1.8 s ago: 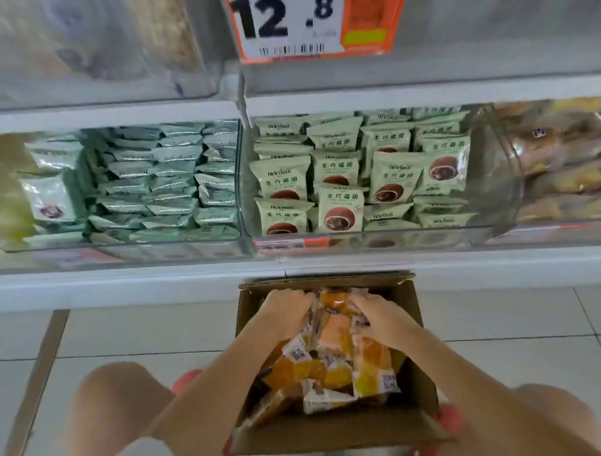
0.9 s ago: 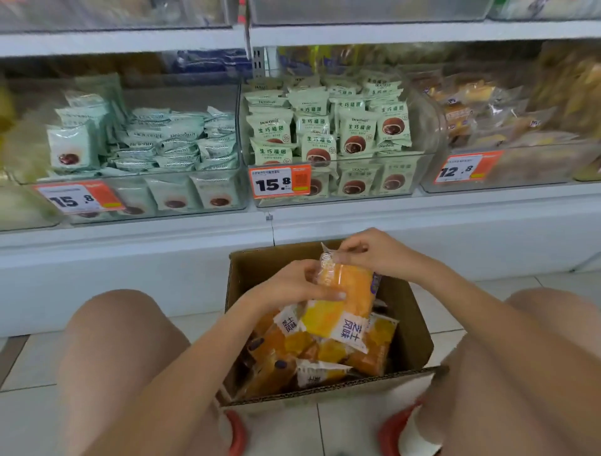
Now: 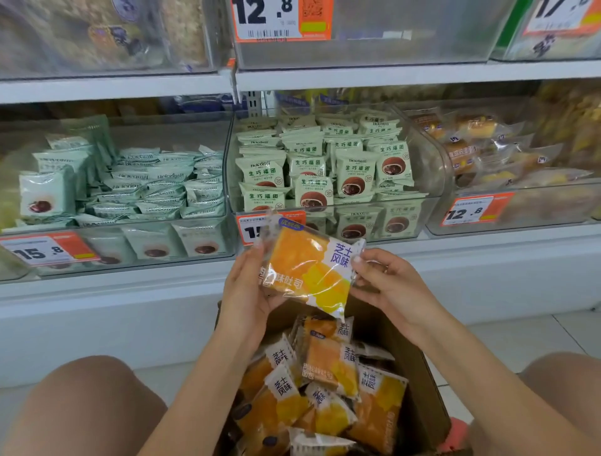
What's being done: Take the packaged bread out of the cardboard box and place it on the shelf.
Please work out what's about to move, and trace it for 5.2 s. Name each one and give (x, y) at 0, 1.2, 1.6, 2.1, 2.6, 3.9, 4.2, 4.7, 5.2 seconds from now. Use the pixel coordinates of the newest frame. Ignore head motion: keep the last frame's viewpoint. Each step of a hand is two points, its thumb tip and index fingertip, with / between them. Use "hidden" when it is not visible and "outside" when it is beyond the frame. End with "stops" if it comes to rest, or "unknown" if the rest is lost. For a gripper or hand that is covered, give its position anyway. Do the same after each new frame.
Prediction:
orange and yellow bread packet: (310, 266) outside outside outside outside hidden hidden hidden hidden
orange and yellow bread packet: (332, 362) hidden hidden hidden hidden (322, 357) (313, 359) (311, 359) (330, 355)
left hand: (263, 240)/(278, 241) outside outside outside outside (289, 379)/(291, 354) (294, 333)/(289, 355) (300, 349)/(301, 343) (286, 325)/(311, 334)
right hand: (351, 260)/(348, 260) outside outside outside outside/(294, 6) (332, 387)/(326, 339) (338, 357)/(326, 343) (353, 355)/(350, 336) (379, 343)/(376, 350)

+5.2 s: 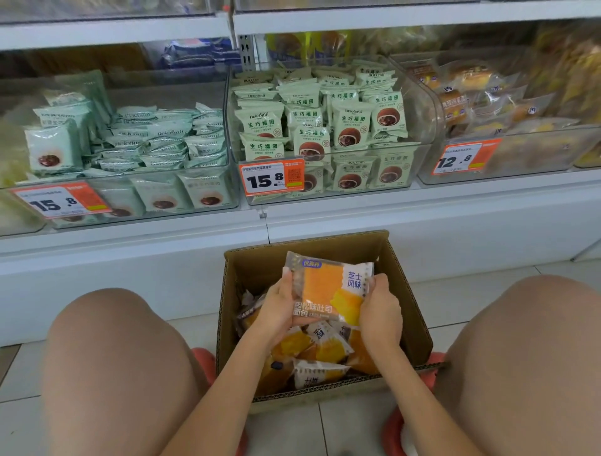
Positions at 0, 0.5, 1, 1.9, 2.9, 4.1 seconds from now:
orange and yellow bread packet: (329, 290) (327, 100) outside outside outside outside
orange and yellow bread packet: (359, 352) (359, 352) (359, 352) (359, 352) (359, 352) (354, 288)
left hand: (288, 267)/(312, 276) (260, 55)/(299, 59) outside outside (302, 175)/(303, 164) (303, 259)/(312, 270)
right hand: (372, 281)/(370, 288) (350, 95)/(355, 81) outside outside (385, 161)/(374, 158) (361, 269)/(369, 259)

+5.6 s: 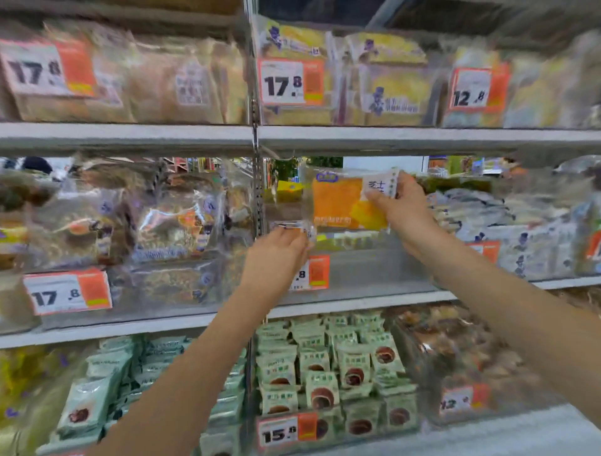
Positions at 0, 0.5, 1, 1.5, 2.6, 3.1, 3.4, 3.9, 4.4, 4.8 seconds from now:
orange and yellow bread packet: (350, 199) (292, 226) (291, 234) stops
orange and yellow bread packet: hidden hidden hidden hidden outside outside outside outside (347, 318) (337, 189)
left hand: (309, 244)/(297, 249) (308, 251)/(294, 253) (310, 246)/(293, 255) (307, 251)/(293, 255) outside outside outside outside (270, 283)/(285, 291) (325, 248)/(295, 260)
right hand: (365, 191)/(373, 180) (290, 219)/(306, 212) (295, 239)/(305, 232) (312, 207)/(331, 200) outside outside outside outside (362, 304)/(361, 300) (346, 180)/(346, 179)

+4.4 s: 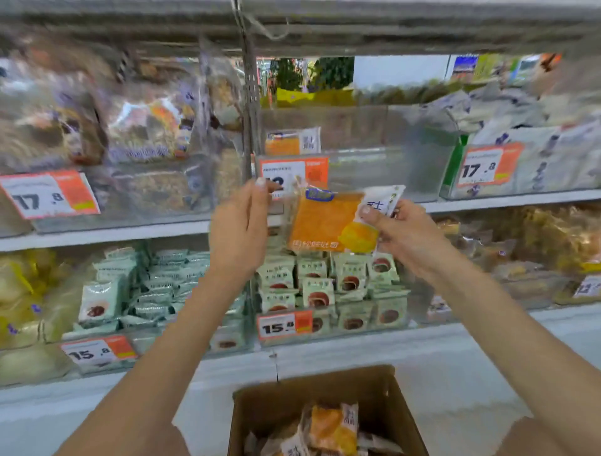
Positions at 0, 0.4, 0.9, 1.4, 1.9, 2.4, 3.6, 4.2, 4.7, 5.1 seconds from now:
orange and yellow bread packet: (343, 219) (339, 74) (292, 133) (293, 146) stops
orange and yellow bread packet: hidden hidden hidden hidden hidden hidden outside (330, 445) (334, 247) (340, 98)
left hand: (258, 179)/(278, 193) (324, 149)/(291, 164) (313, 145)/(291, 165) (314, 143)/(291, 166) (308, 148)/(291, 159) (317, 366)/(305, 352) (287, 412)/(307, 441) (284, 412)/(295, 442) (265, 218)/(289, 235) (315, 154)/(298, 162)
right hand: (360, 207)/(360, 203) (353, 65)/(353, 64) (295, 127)/(297, 120) (299, 150)/(312, 132) (312, 103)/(329, 93) (341, 345)/(347, 325) (364, 439)/(352, 425) (367, 430)/(351, 428) (364, 242)/(360, 234) (354, 91)/(356, 91)

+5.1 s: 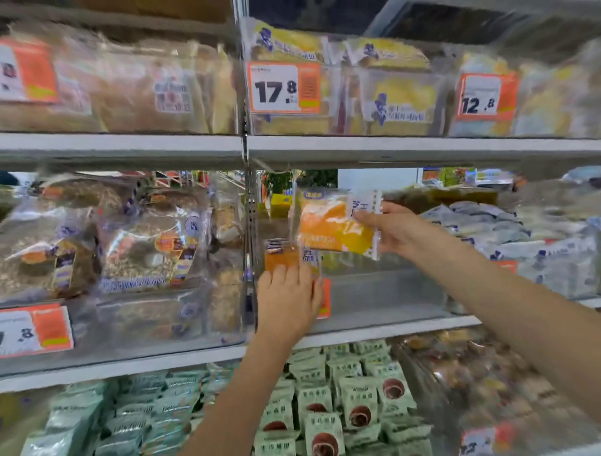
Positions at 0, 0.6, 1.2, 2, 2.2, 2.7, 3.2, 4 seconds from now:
orange and yellow bread packet: (338, 222) (291, 255) stops
left hand: (316, 274)/(298, 280) (313, 269)/(301, 277) (312, 274)/(299, 273) outside outside outside outside outside
right hand: (350, 215)/(351, 213) (300, 262)/(306, 251) (341, 237)/(349, 216) outside outside outside outside outside

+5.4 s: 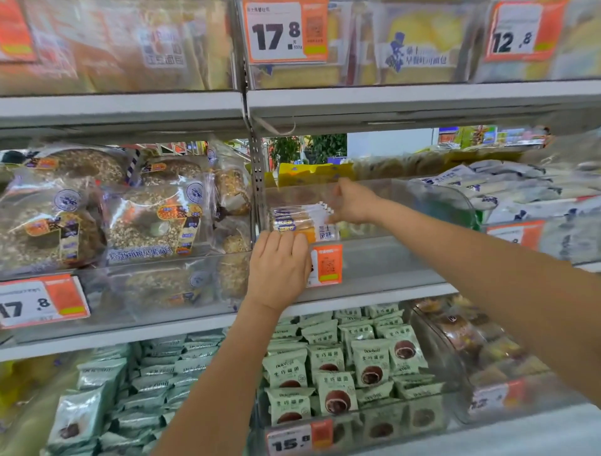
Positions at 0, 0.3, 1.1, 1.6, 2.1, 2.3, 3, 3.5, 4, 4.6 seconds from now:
orange and yellow bread packet: hidden hidden outside outside outside outside outside outside outside (317, 213)
left hand: (299, 242)/(296, 247) (324, 343)/(329, 311) outside outside outside outside outside outside outside (297, 227)/(292, 243)
right hand: (323, 222)/(336, 197) (369, 280)/(370, 265) outside outside outside outside outside outside outside (324, 211)/(329, 190)

